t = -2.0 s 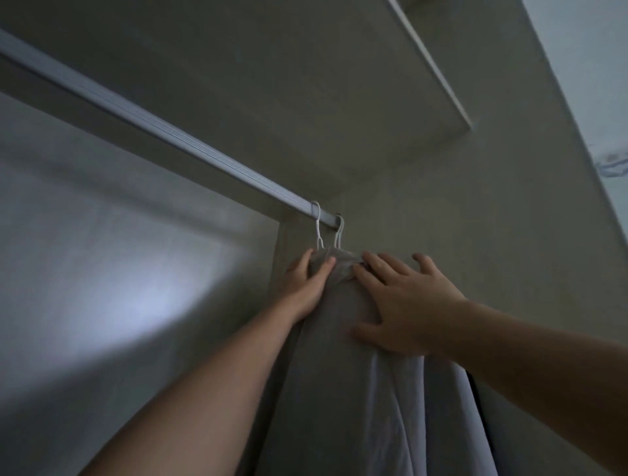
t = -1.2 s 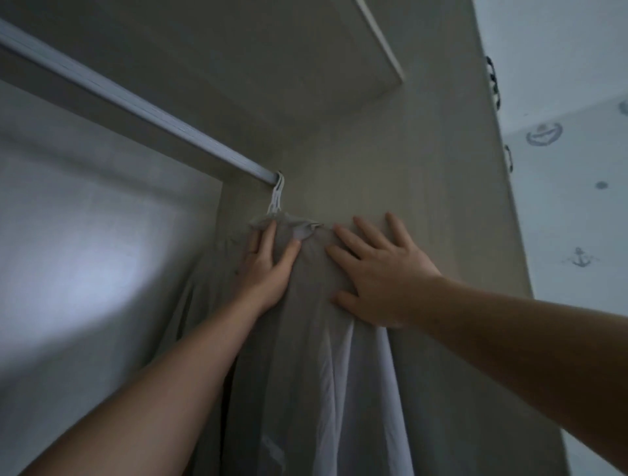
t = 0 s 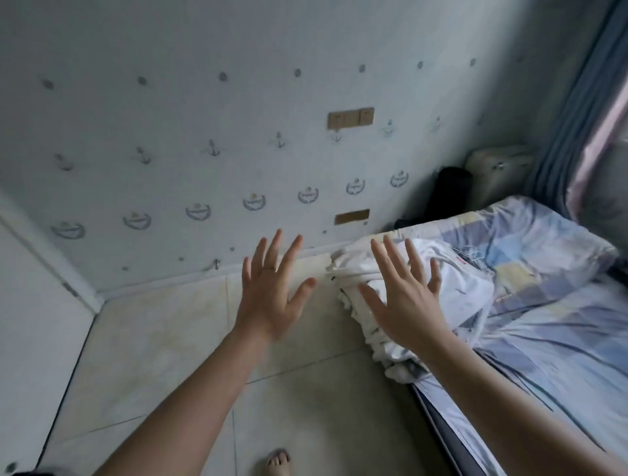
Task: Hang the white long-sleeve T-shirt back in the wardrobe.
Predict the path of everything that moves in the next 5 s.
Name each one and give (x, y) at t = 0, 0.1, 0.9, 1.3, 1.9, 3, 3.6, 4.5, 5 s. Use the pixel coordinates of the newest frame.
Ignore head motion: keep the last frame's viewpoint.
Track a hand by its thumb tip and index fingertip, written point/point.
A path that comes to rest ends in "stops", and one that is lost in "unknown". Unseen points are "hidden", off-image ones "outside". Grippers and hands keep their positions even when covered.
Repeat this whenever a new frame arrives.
white long-sleeve T-shirt on hanger: (432, 290) (432, 290) (432, 290) (432, 290) (432, 290) (438, 254) (446, 225) (461, 368) outside
left hand: (312, 276)/(300, 236) (339, 266)/(329, 232) (430, 218)/(435, 202) (460, 209)/(462, 199) (452, 236)/(451, 231) (452, 226)/(451, 225) (478, 205)/(477, 204) (588, 369)/(579, 366) unknown
right hand: (361, 281)/(374, 238) (383, 275)/(399, 238) (457, 235)/(481, 225) (485, 233)/(506, 228) (481, 256)/(495, 259) (498, 267)/(496, 271) (521, 248)/(516, 250) outside unknown

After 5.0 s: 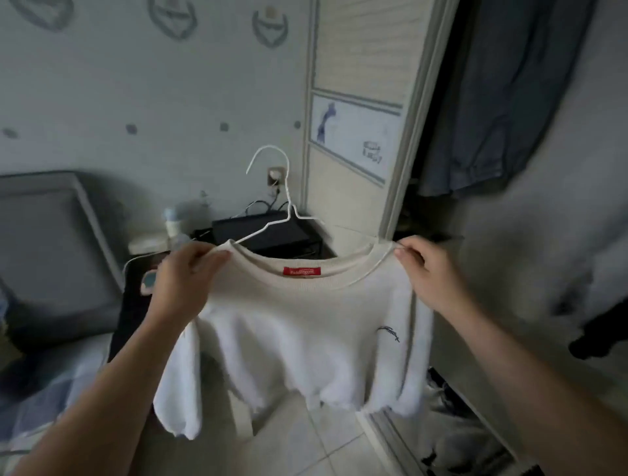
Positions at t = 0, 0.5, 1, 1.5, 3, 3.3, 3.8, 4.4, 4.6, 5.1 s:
white long-sleeve T-shirt on hanger: (304, 339) (443, 259) (582, 184) outside outside outside outside outside outside outside
left hand: (227, 250)/(223, 258) (407, 118)/(403, 124) (574, 4)/(564, 19) outside outside outside outside outside outside outside
right hand: (396, 251)/(396, 258) (591, 119)/(588, 131) outside outside outside outside outside outside outside outside

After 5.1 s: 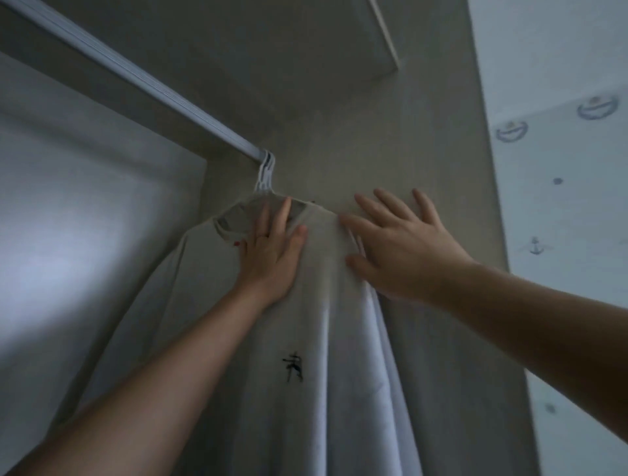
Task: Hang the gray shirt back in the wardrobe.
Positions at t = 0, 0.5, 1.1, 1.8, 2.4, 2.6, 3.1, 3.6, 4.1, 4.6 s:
white long-sleeve T-shirt on hanger: (275, 373) (313, 465) stops
left hand: (298, 224)/(284, 197) outside unknown
right hand: (346, 255)/(338, 209) outside unknown

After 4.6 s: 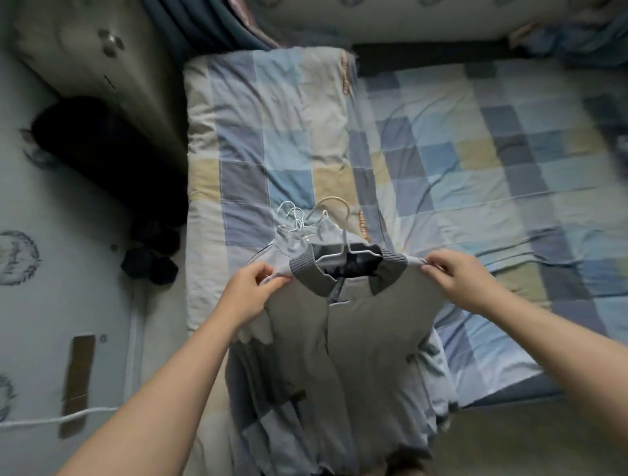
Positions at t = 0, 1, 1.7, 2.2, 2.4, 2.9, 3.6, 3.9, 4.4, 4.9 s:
gray shirt with dark collar on hanger: (343, 368) outside outside hidden hidden hidden hidden hidden hidden hidden
left hand: (287, 279)/(274, 285) outside unknown
right hand: (424, 270)/(430, 276) outside unknown

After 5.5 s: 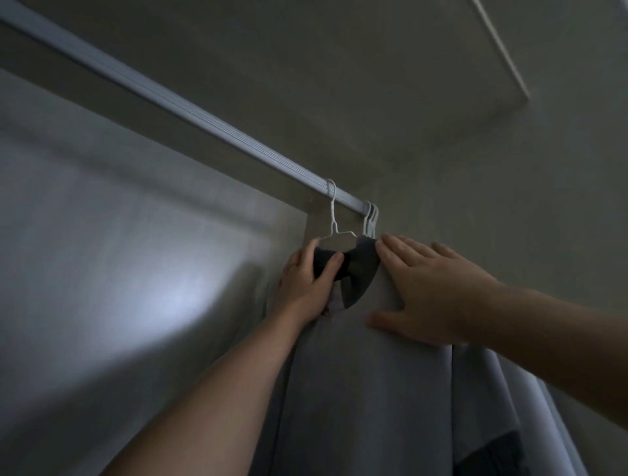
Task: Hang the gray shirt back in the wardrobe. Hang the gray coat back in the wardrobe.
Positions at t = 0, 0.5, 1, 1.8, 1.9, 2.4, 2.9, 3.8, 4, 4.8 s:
gray shirt with dark collar on hanger: (353, 398) (395, 401) (407, 466) hidden hidden hidden hidden hidden hidden hidden
left hand: (337, 255)/(319, 237) (365, 267)/(347, 251) (381, 282)/(353, 257) unknown
right hand: (362, 311)/(374, 233) (390, 324)/(401, 248) (448, 333)/(441, 268) unknown

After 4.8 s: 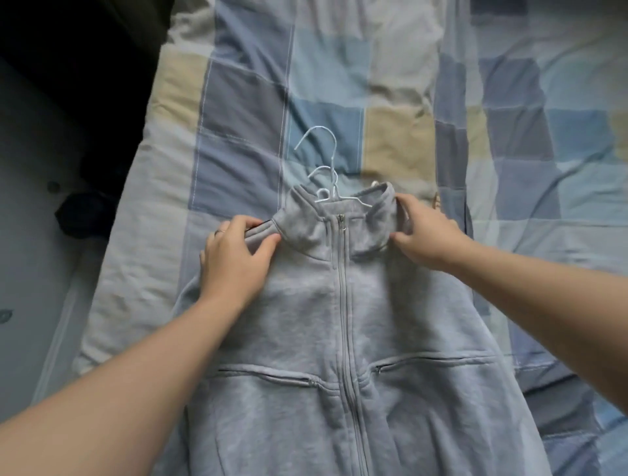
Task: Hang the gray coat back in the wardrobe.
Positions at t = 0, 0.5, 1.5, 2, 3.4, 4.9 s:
gray zip-up coat on hanger: (348, 353) outside hidden hidden hidden hidden
left hand: (275, 235)/(261, 228) (281, 370)/(224, 390) unknown
right hand: (392, 232)/(392, 199) outside unknown

